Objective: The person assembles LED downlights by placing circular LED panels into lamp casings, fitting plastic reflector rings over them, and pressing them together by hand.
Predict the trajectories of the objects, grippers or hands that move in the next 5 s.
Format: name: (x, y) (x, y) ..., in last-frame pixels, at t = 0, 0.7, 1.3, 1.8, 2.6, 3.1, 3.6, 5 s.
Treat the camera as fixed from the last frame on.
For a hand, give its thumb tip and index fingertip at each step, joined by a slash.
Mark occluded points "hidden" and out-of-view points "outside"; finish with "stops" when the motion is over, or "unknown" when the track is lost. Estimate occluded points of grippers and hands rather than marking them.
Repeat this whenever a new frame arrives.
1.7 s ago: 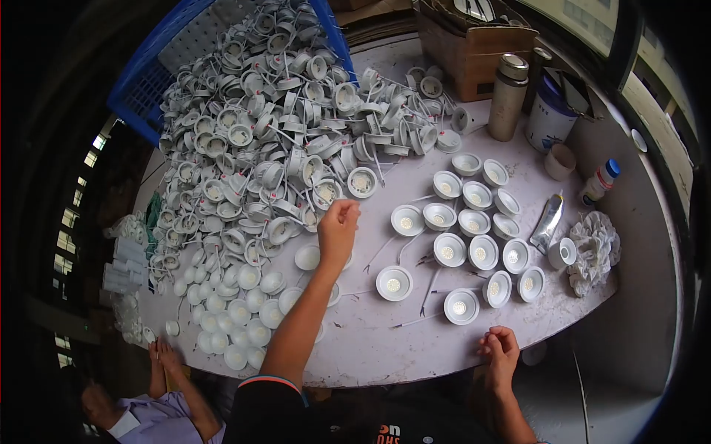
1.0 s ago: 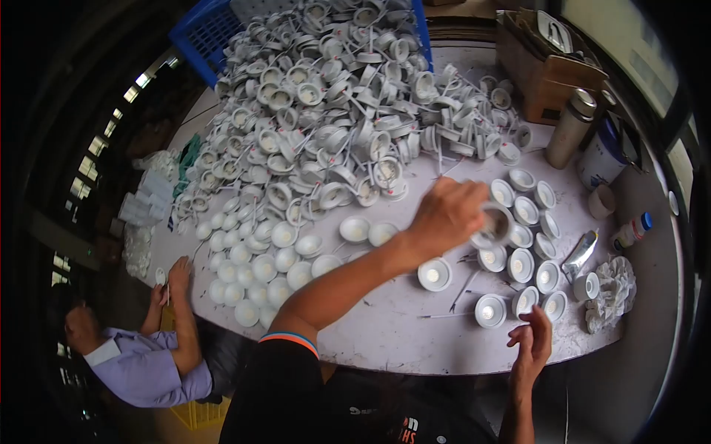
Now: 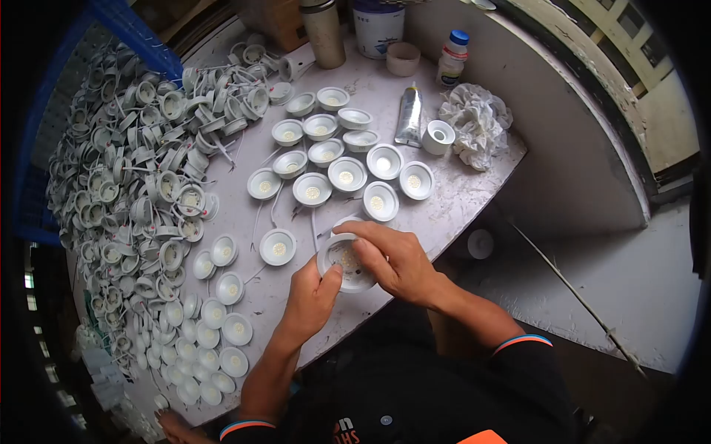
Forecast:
white LED downlight casing: (348, 263) (353, 246) (352, 242) (351, 243) (349, 241) (353, 256) (366, 264) (356, 264)
white plastic reflector ring: (440, 133) (438, 131) (438, 130) (438, 130) (395, 191) (352, 250) (367, 261) (355, 253)
left hand: (338, 266)/(344, 265) (345, 255)/(349, 250) (345, 252)/(348, 247) (345, 251)/(348, 247) (330, 247)/(349, 254) (332, 258)/(353, 265) (352, 262)/(358, 256) (335, 247)/(355, 248)
right hand: (358, 245)/(345, 228) (440, 141)/(442, 121) (443, 142)/(443, 134) (444, 139)/(443, 136) (421, 195)/(417, 188) (383, 261)/(370, 239) (375, 262)/(360, 235) (381, 276)/(372, 268)

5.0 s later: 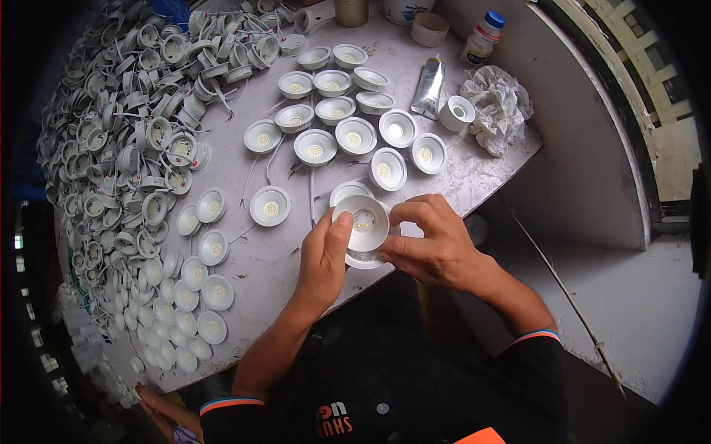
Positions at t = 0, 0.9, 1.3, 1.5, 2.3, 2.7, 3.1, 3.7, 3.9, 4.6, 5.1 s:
white LED downlight casing: (362, 235) (381, 237) (384, 238) (377, 238) (296, 198) (225, 142) (228, 148) stops
white LED downlight casing: (181, 149) (181, 149) (181, 149) (181, 149) (181, 149) (181, 149) (181, 149) (186, 117) (215, 120) (349, 243) (359, 220)
white plastic reflector ring: (361, 223) (380, 235) (383, 236) (377, 237) (296, 198) (225, 142) (228, 148) stops
left hand: (341, 213)/(361, 217) (371, 240)/(369, 218) (370, 241)/(365, 218) (366, 244)/(365, 229) (279, 197)/(289, 197) (220, 140)/(223, 150) (189, 145)/(187, 145) (166, 133)/(169, 132) (177, 155)/(182, 150) (331, 247)/(335, 242) (346, 225)/(357, 217)
right hand: (388, 253)/(381, 242) (389, 228)/(382, 201) (389, 231)/(383, 204) (386, 228)/(379, 199) (361, 212)/(357, 175) (347, 218)/(337, 204) (342, 212)/(333, 201) (341, 225)/(332, 214) (341, 205)/(329, 190) (349, 226)/(340, 209) (367, 194)/(356, 183)

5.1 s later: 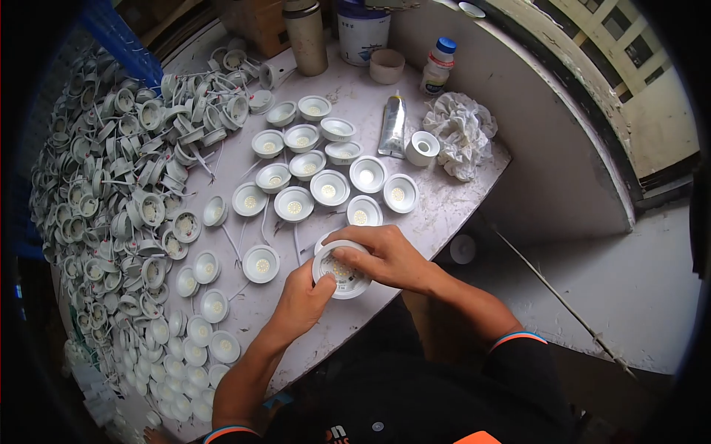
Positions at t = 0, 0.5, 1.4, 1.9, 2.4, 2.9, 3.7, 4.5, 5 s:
white LED downlight casing: (342, 269) (319, 270) (334, 260) (334, 281) (343, 290) (350, 290) (299, 258) stops
white LED downlight casing: (185, 226) (185, 226) (185, 226) (185, 226) (185, 226) (185, 226) (185, 226) (187, 221) (315, 267)
white plastic reflector ring: (424, 144) (423, 144) (371, 213) (333, 281) (342, 289) (349, 289) (298, 258) stops
left hand: (329, 277)/(339, 268) (313, 275)/(319, 275) (312, 262)/(331, 270) (316, 285)/(333, 281) (331, 298)/(328, 292) (343, 296)/(340, 289) (295, 278)/(275, 271) (175, 218)/(170, 213) (250, 264)/(266, 254)
right hand: (342, 250)/(332, 240) (423, 155)/(426, 135) (385, 232)/(385, 222) (351, 295)/(348, 278) (350, 284)/(334, 260) (357, 281)/(341, 261) (370, 277)/(362, 268) (342, 260)/(336, 255) (313, 253)/(292, 253)

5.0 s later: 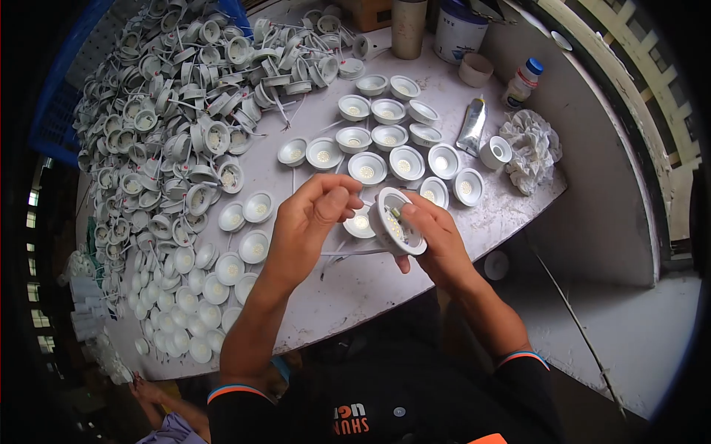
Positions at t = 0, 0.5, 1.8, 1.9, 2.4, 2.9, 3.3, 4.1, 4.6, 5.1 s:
white LED downlight casing: (398, 222) (416, 221) (400, 247) (402, 252) (405, 232) (413, 243) (420, 250) (416, 264) (322, 249) (325, 242)
white plastic reflector ring: (500, 150) (500, 150) (501, 148) (501, 147) (508, 145) (417, 234) (421, 248) (416, 263) (322, 249) (325, 242)
left hand: (347, 196)/(358, 195) (429, 261)/(402, 235) (399, 254)/(397, 237) (401, 259)/(398, 230) (399, 235)/(401, 238) (396, 245)/(410, 250) (406, 258)/(412, 256) (405, 271)/(400, 262) (313, 255)/(309, 249) (222, 210)/(214, 204)
right hand: (405, 206)/(379, 203) (440, 207)/(420, 191) (498, 158)/(503, 141) (499, 158)/(503, 141) (521, 150)/(521, 146) (437, 260)/(430, 251) (435, 241)/(430, 211) (424, 255)/(418, 232) (397, 268)/(391, 239) (388, 250)/(381, 238)

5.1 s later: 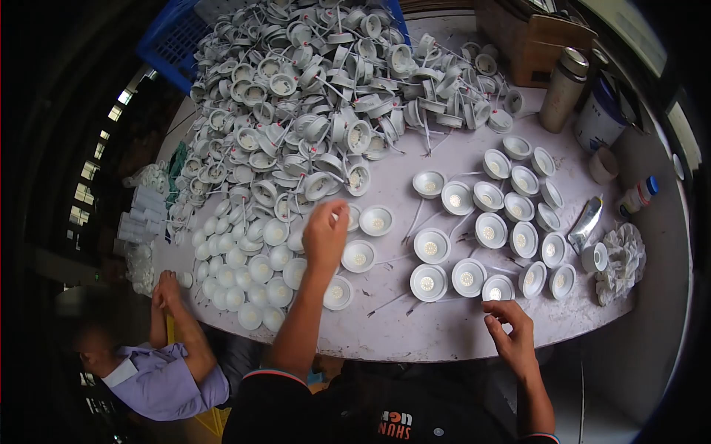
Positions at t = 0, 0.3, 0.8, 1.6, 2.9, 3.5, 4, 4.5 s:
white LED downlight casing: (320, 186) (314, 183) (425, 286) (496, 304) (495, 306) (510, 307) (511, 326) (506, 331)
white plastic reflector ring: (599, 256) (599, 256) (599, 256) (599, 256) (603, 256) (517, 309) (513, 325) (508, 330)
left hand: (349, 214)/(342, 205) (308, 181)/(301, 171) (428, 273)/(430, 266) (489, 313)/(489, 319) (495, 314)/(493, 317) (495, 304)/(501, 320) (503, 329)/(501, 326) (503, 332)/(499, 322)
right hand: (488, 319)/(486, 306) (484, 315)/(483, 303) (483, 309)/(487, 276) (518, 307)/(528, 283) (602, 265)/(605, 258) (518, 334)/(527, 324) (525, 328)/(536, 300) (520, 330)/(527, 306)

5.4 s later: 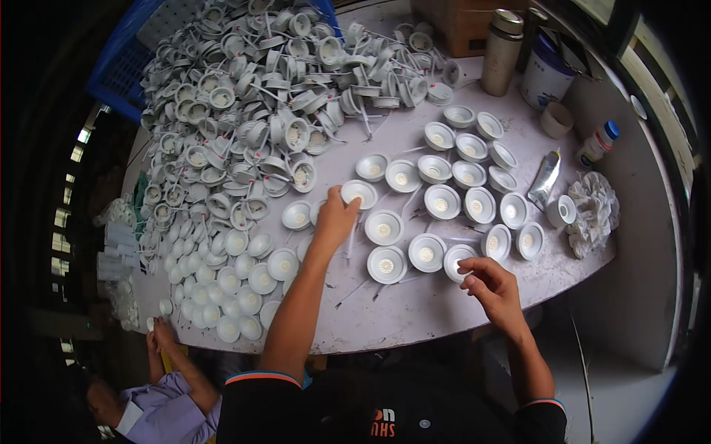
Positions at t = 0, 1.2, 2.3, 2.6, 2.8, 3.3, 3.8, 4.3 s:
white LED downlight casing: (295, 134) (310, 96) (472, 292) (454, 292) (451, 286) (438, 276) (433, 271) (440, 273)
left hand: (357, 202)/(342, 193) (293, 98)/(286, 96) (456, 318)/(460, 292) (439, 292)/(445, 283) (440, 295)/(446, 284) (436, 282)/(439, 264) (431, 276)/(435, 268) (438, 274)/(440, 271)
right hand: (467, 280)/(462, 264) (464, 267)/(459, 257) (485, 274)/(477, 260) (474, 276)/(459, 266) (473, 272)/(462, 262) (564, 219)/(566, 210) (562, 218)/(570, 204) (570, 215)/(573, 206)

